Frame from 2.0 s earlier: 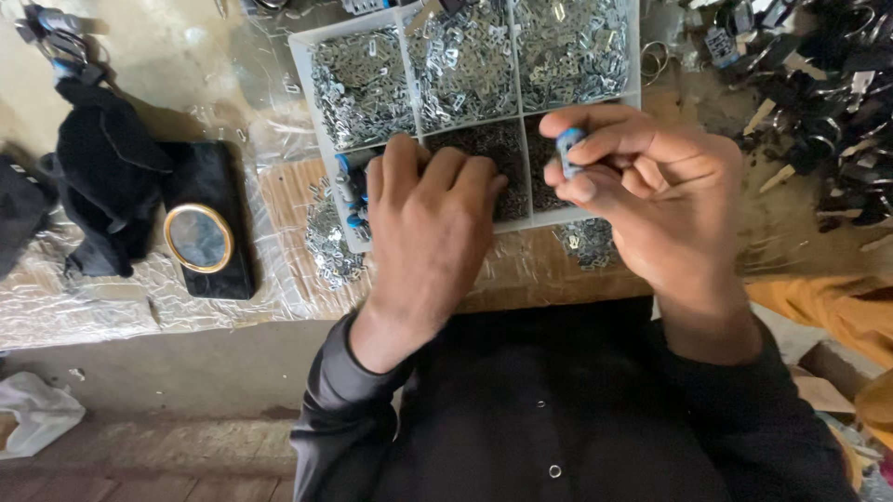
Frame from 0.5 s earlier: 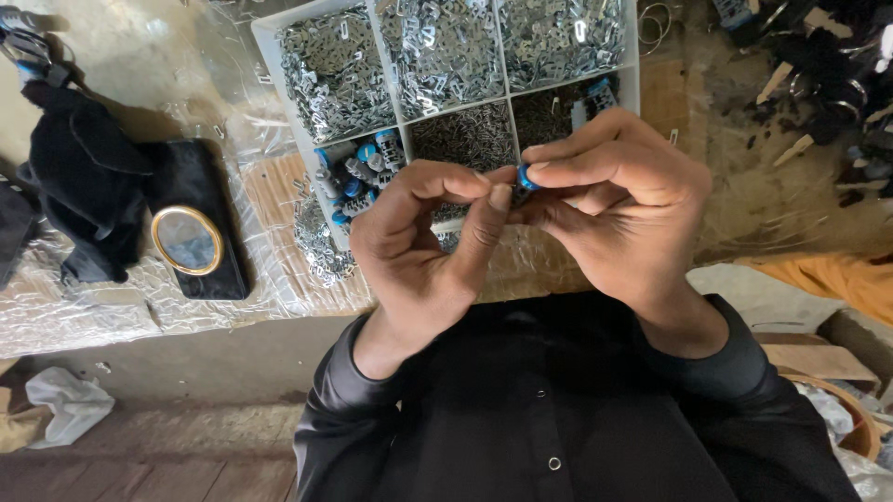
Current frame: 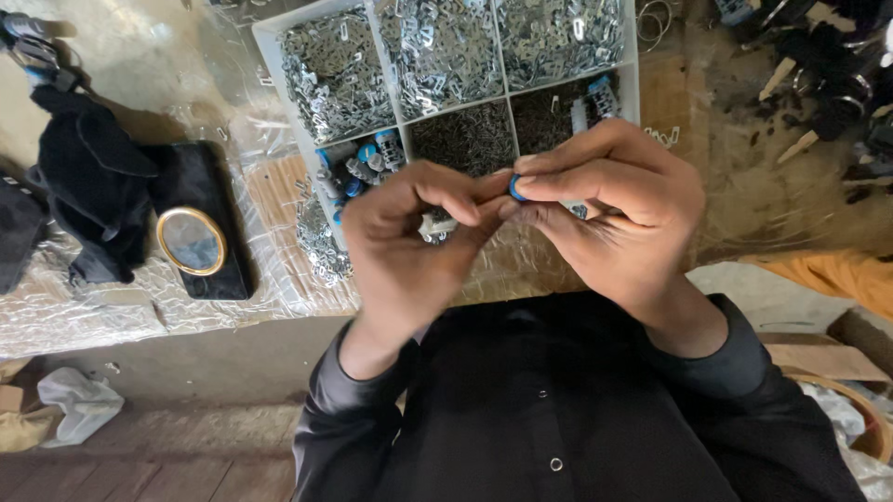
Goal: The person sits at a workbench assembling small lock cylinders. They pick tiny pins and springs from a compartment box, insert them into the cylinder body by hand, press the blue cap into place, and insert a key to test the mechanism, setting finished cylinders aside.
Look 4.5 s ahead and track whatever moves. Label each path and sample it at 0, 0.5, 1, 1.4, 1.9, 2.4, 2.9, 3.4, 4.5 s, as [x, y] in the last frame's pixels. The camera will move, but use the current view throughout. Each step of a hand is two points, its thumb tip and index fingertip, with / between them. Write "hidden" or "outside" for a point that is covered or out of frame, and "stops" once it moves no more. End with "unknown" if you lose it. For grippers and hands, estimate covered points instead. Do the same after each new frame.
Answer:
grey lock cylinder with blue cap: [518, 188] [528, 161] [541, 142] [522, 160] [521, 177] [523, 154] [516, 172] [517, 158] [528, 171]
left hand: [513, 198]/[482, 207] [494, 174]/[479, 161] [472, 160]/[461, 154] [490, 175]/[470, 157] [499, 182]/[474, 175] [478, 177]/[468, 159] [495, 174]/[478, 159] [487, 183]/[478, 174] [493, 179]/[470, 177]
right hand: [510, 193]/[524, 173] [522, 174]/[541, 133] [535, 153]/[551, 111] [512, 174]/[533, 132] [501, 190]/[531, 158] [519, 169]/[536, 126] [509, 189]/[522, 152] [522, 173]/[532, 140] [519, 182]/[548, 166]

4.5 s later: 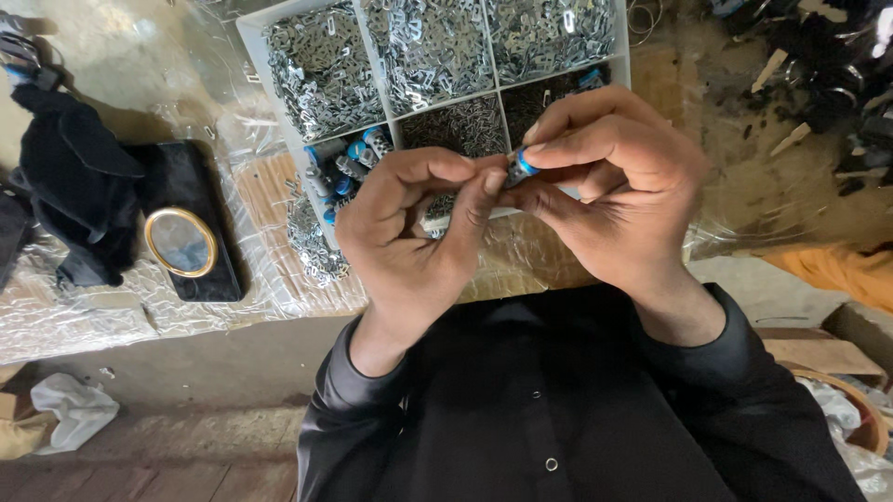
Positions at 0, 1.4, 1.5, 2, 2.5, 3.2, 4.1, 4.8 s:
grey lock cylinder with blue cap: [522, 167] [510, 165] [509, 166] [481, 198] [623, 251] [574, 247] [677, 219] [572, 336]
black-headed keys on a ring: hidden hidden hidden hidden hidden [581, 118] [656, 227] [632, 239]
left hand: [486, 175]/[463, 173] [485, 187]/[449, 156] [485, 187]/[452, 157] [474, 210]/[443, 167] outside [558, 101]/[558, 57] [581, 250]/[603, 228] [462, 305]/[472, 285]
right hand: [513, 178]/[542, 161] [517, 175]/[518, 143] [510, 176]/[512, 148] [486, 217]/[475, 186] [609, 277]/[634, 244] [563, 265]/[578, 234] [663, 246]/[716, 207] [574, 355]/[580, 319]

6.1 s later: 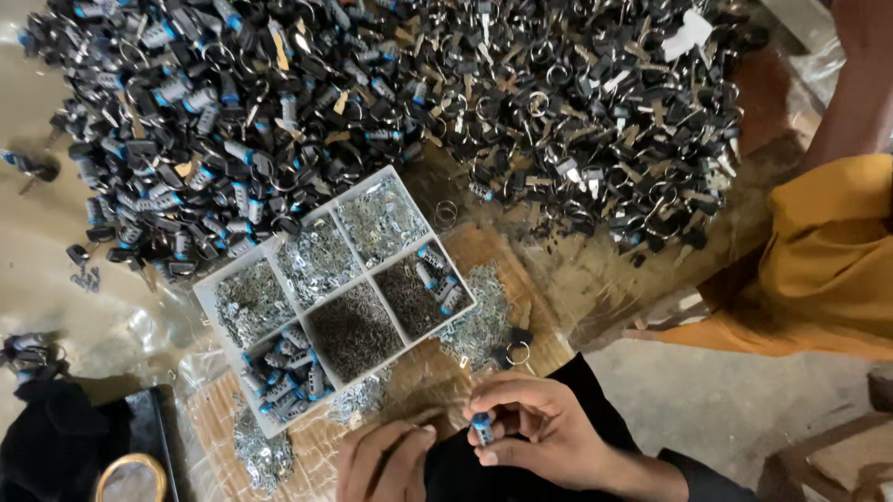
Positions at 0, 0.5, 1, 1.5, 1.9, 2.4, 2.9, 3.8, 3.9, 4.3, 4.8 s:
grey lock cylinder with blue cap: [483, 428] [517, 455] [486, 489] [561, 446] [539, 455] outside [501, 478] [530, 471] [516, 462] [531, 463] [546, 461]
left hand: [418, 444]/[419, 441] [492, 481]/[485, 473] [470, 478]/[464, 466] [489, 429]/[469, 392] [502, 482]/[494, 470] outside [382, 492]/[328, 469] [508, 456]/[504, 440] [511, 487]/[505, 453] [493, 438]/[467, 397] [465, 465]/[471, 426]
right hand: [489, 460]/[477, 413] [530, 481]/[514, 432] outside/[489, 468] [562, 474]/[559, 413] [552, 485]/[538, 419] outside outside/[489, 456] [536, 501]/[519, 447] [527, 493]/[512, 437] [542, 493]/[523, 431] [561, 496]/[541, 434]

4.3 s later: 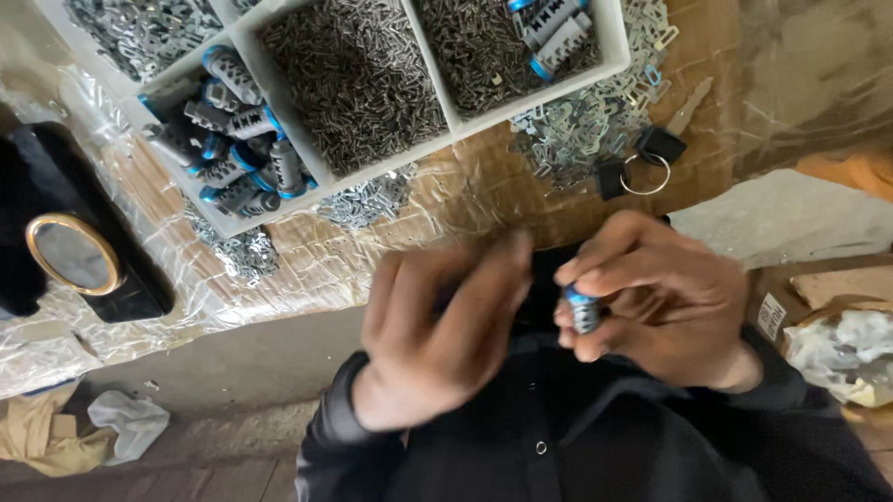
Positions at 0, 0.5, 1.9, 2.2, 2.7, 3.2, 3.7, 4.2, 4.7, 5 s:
grey lock cylinder with blue cap: [582, 310] [597, 307] [566, 320] [561, 319] [529, 308] [519, 327] [561, 329] [565, 312] [518, 315] [682, 256]
left hand: [539, 269]/[520, 221] [489, 275]/[508, 242] [466, 277]/[442, 238] [483, 266]/[446, 223] [427, 304]/[433, 294] [514, 356]/[518, 348] [453, 279]/[447, 261] [368, 262]/[366, 264] [505, 349]/[506, 331] [598, 231]/[598, 188]
right hand: [584, 343]/[583, 272] [602, 342]/[604, 278] [578, 360]/[566, 304] [572, 350]/[559, 301] [541, 341]/[531, 280] [537, 345]/[517, 296] [574, 351]/[558, 297] [573, 333]/[565, 278] [519, 336]/[506, 281] [692, 278]/[681, 236]

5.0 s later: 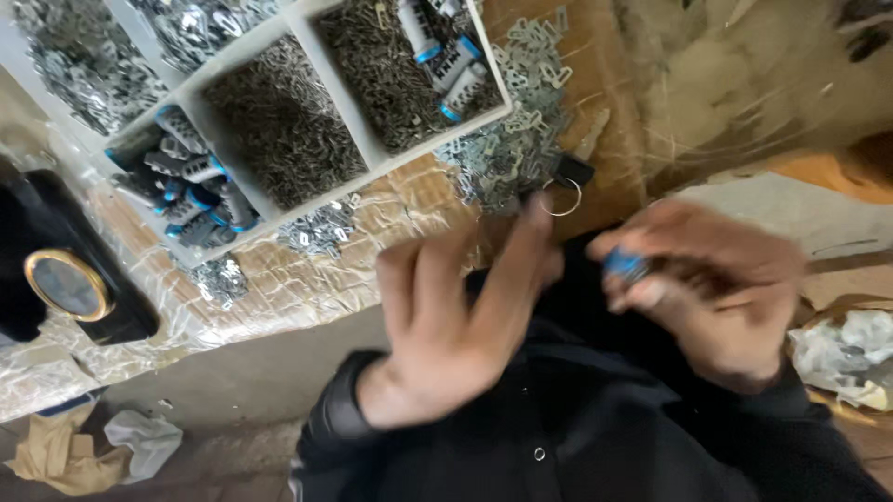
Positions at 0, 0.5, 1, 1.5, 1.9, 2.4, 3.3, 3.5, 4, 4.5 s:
grey lock cylinder with blue cap: [627, 266] [459, 319] [449, 320] [562, 366] [498, 357] [426, 263] [439, 296] [441, 300] [436, 267] [481, 259]
black-headed keys on a ring: [560, 187] [380, 360] [364, 369] [522, 408] [433, 382] [377, 369] [395, 349] [405, 354] [302, 452] [411, 304]
left hand: [541, 247]/[528, 208] [438, 353]/[416, 324] [404, 358]/[377, 347] [544, 397]/[541, 382] [467, 366]/[450, 351] [395, 329]/[386, 317] [444, 311]/[411, 307] [445, 322]/[419, 313] [385, 450]/[362, 420] [458, 280]/[427, 277]
right hand: [636, 287]/[625, 247] [484, 306]/[466, 288] [468, 315]/[456, 304] [571, 364]/[566, 354] [506, 373]/[504, 338] [453, 264]/[420, 259] [470, 306]/[438, 284] [475, 312]/[445, 289] [451, 271]/[438, 251] [464, 267]/[477, 236]

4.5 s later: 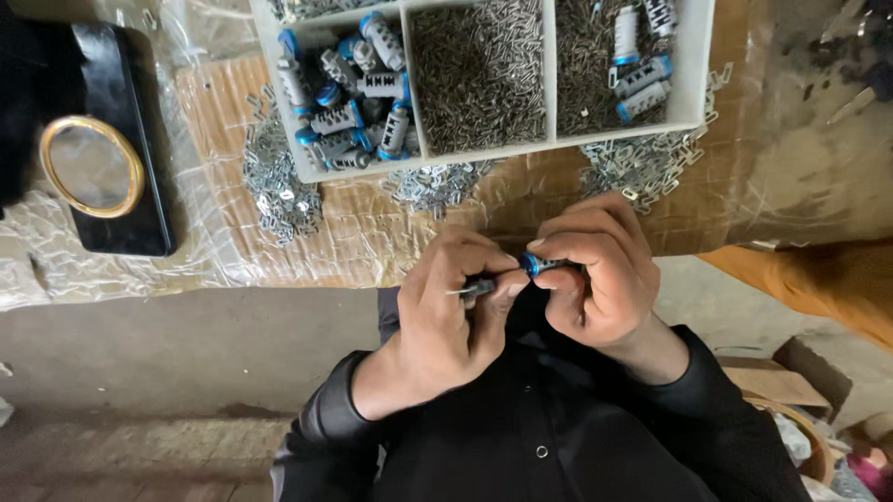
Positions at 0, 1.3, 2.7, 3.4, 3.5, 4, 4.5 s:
grey lock cylinder with blue cap: [625, 35] [587, 29] [554, 100] [548, 110] [543, 116] [552, 104] [578, 66]
left hand: [516, 278]/[491, 267] [461, 121]/[438, 108] [524, 133]/[515, 110] [516, 134]/[487, 124] [513, 130]/[486, 126] [503, 148]/[487, 117] [483, 100]/[480, 82]
right hand: [528, 266]/[543, 241] [592, 56]/[631, 33] [562, 112]/[582, 60] [553, 143]/[572, 89] [547, 142]/[570, 92] [565, 129]/[583, 85] [579, 93]/[595, 23]

